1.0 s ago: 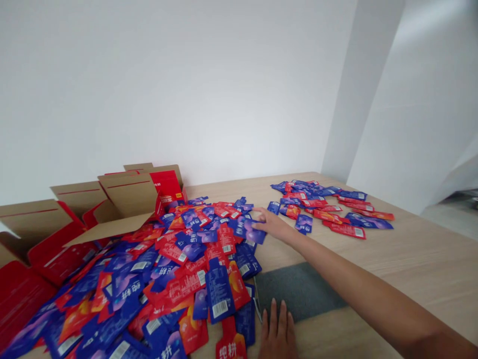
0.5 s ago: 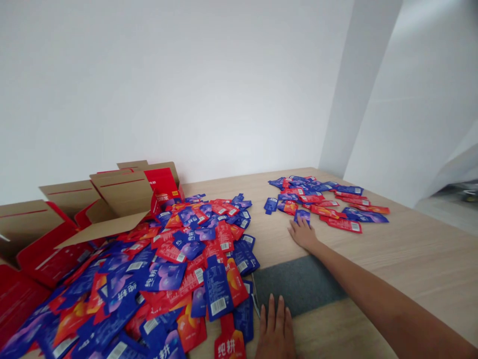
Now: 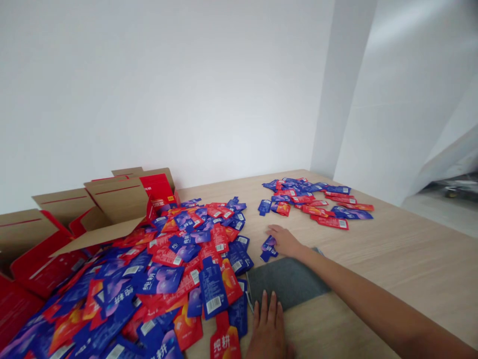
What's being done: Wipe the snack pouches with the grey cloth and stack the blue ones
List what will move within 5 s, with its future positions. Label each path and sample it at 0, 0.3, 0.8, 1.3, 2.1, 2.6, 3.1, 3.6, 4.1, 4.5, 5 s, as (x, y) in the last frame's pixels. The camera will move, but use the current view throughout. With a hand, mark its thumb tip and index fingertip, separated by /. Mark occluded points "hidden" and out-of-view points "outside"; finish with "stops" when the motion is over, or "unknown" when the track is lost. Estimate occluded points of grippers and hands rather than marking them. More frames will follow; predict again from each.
blue snack pouch: (270, 247) (269, 247) (284, 279) (282, 274) (302, 269) (297, 277) (287, 274) (310, 268) (296, 279) (284, 267) (284, 268)
left hand: (295, 344)/(281, 304) (294, 345)/(281, 304) (286, 344)/(282, 304) (287, 344)/(282, 305) (287, 342)/(282, 304) (285, 342)/(283, 304) (284, 341)/(282, 306) (290, 345)/(282, 305) (295, 344)/(282, 304) (290, 343)/(282, 304) (289, 344)/(282, 304)
right hand: (275, 244)/(266, 235) (275, 246)/(272, 239) (289, 272)/(284, 268) (275, 274)/(266, 261) (294, 266)/(288, 250) (293, 263)/(285, 247) (279, 276)/(274, 259) (286, 276)/(281, 261) (295, 288)/(286, 269) (277, 270)/(273, 255) (276, 271)/(273, 256)

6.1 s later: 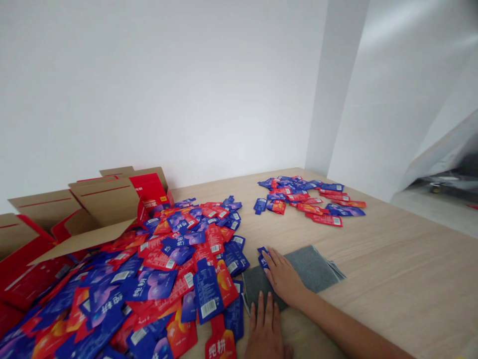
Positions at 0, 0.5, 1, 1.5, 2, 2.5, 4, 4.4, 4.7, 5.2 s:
blue snack pouch: (270, 267) (273, 269) (271, 265) (174, 251) stops
red snack pouch: (276, 206) (276, 206) (276, 206) (276, 206) (276, 212) (270, 257) (298, 271) (299, 273) (280, 288) (290, 284)
right hand: (266, 271)/(263, 255) (273, 276)/(268, 258) (270, 263)/(264, 238) (254, 216)/(252, 204) (281, 220)/(278, 218) (283, 263)/(277, 262) (291, 266)/(286, 250) (296, 270)/(290, 248) (269, 278)/(262, 260) (278, 281)/(271, 263)

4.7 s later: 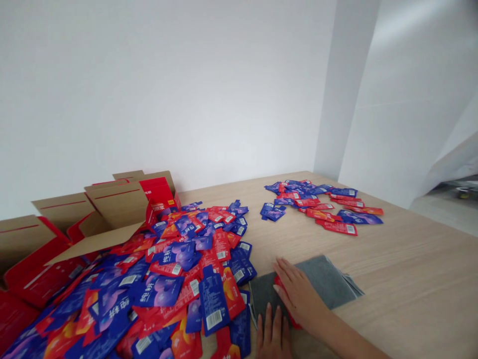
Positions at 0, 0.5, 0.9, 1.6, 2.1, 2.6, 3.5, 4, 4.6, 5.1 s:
red snack pouch: (288, 299) (298, 294) (308, 289) (283, 278) (311, 278) (289, 288) (275, 275) (181, 226) stops
blue snack pouch: (275, 212) (275, 212) (275, 212) (275, 212) (275, 212) (275, 212) (275, 212) (275, 212) (273, 221) (272, 223)
left hand: (280, 333)/(284, 315) (287, 354)/(285, 318) (288, 352)/(285, 316) outside/(286, 316) (289, 356)/(286, 315) (282, 337)/(285, 315) (293, 357)/(287, 317) unknown
right hand: (276, 288)/(269, 268) (286, 290)/(278, 271) (300, 284)/(294, 264) (276, 284)/(269, 266) (305, 288)/(300, 269) (283, 298)/(276, 276) (270, 269)/(263, 266) (258, 222)/(256, 214) (272, 241)/(271, 232) (271, 228)/(268, 219)

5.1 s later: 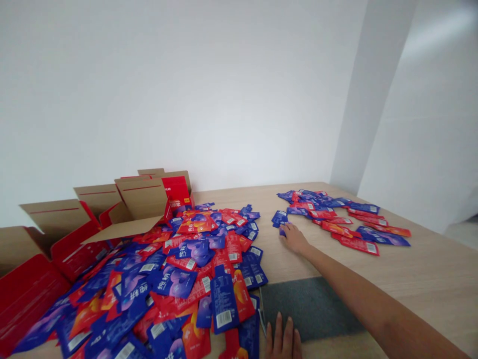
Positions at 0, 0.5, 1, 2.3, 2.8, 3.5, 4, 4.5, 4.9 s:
grey cloth: (315, 308) (315, 308) (315, 308) (315, 308) (315, 308) (314, 283) stops
blue snack pouch: (285, 231) (286, 249) (306, 254) (310, 297) (308, 298) (319, 266) (300, 270) (304, 270) (314, 270)
left hand: (291, 341)/(298, 333) (291, 338)/(295, 331) outside/(303, 331) (245, 358)/(259, 331) (285, 347)/(282, 313) (308, 291)/(302, 270) (312, 295)/(301, 277) (298, 294)/(288, 268) (301, 293)/(290, 270)
right hand: (284, 236)/(281, 227) (286, 254)/(285, 254) (305, 249)/(304, 244) (302, 310)/(289, 287) (301, 310)/(289, 289) (313, 269)/(305, 258) (307, 276)/(296, 263) (306, 279)/(297, 265) (318, 264)/(308, 254)

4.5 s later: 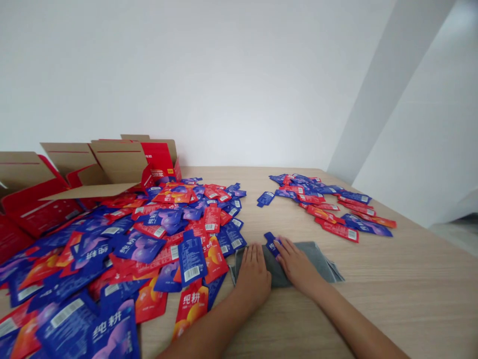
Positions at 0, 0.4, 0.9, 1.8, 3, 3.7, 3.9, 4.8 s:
red snack pouch: (339, 229) (339, 229) (339, 229) (339, 229) (339, 229) (339, 229) (339, 229) (283, 255)
left hand: (265, 271)/(261, 247) (268, 270)/(262, 249) (267, 270)/(261, 250) (259, 269)/(263, 246) (257, 265)/(261, 245) (276, 252)/(277, 240) (265, 248)/(269, 240) (274, 277)/(276, 257)
right hand: (277, 258)/(271, 244) (289, 245)/(282, 235) (278, 256)/(274, 242) (278, 260)/(267, 248) (268, 261)/(262, 245) (292, 247)/(285, 237) (297, 241)/(294, 230) (287, 247)/(282, 231)

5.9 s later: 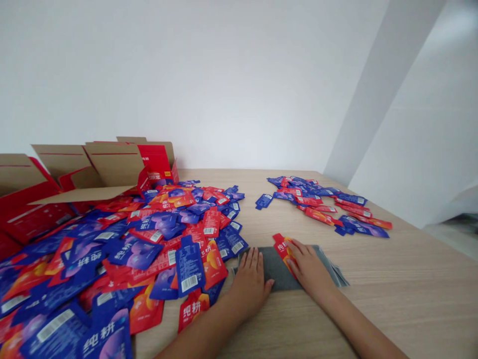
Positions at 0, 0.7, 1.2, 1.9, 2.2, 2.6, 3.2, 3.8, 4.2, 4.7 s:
red snack pouch: (287, 254) (278, 259) (284, 255) (272, 260) (275, 258) (280, 255) (271, 258) (279, 268) stops
red snack pouch: (320, 216) (320, 216) (320, 216) (320, 216) (320, 216) (320, 216) (320, 216) (320, 216) (311, 213) (296, 232)
left hand: (272, 280)/(263, 256) (257, 276)/(260, 253) (256, 274)/(260, 253) (260, 275)/(262, 254) (260, 273)/(262, 255) (259, 272)/(262, 255) (257, 273)/(261, 253) (280, 293)/(276, 261) (281, 296)/(279, 265) (279, 282)/(286, 275)
right hand: (292, 257)/(285, 242) (279, 266)/(271, 250) (279, 268)/(271, 253) (271, 274)/(262, 252) (276, 270)/(266, 253) (284, 266)/(270, 251) (274, 274)/(263, 253) (289, 246)/(286, 233) (318, 222)/(318, 215) (308, 232)/(300, 230)

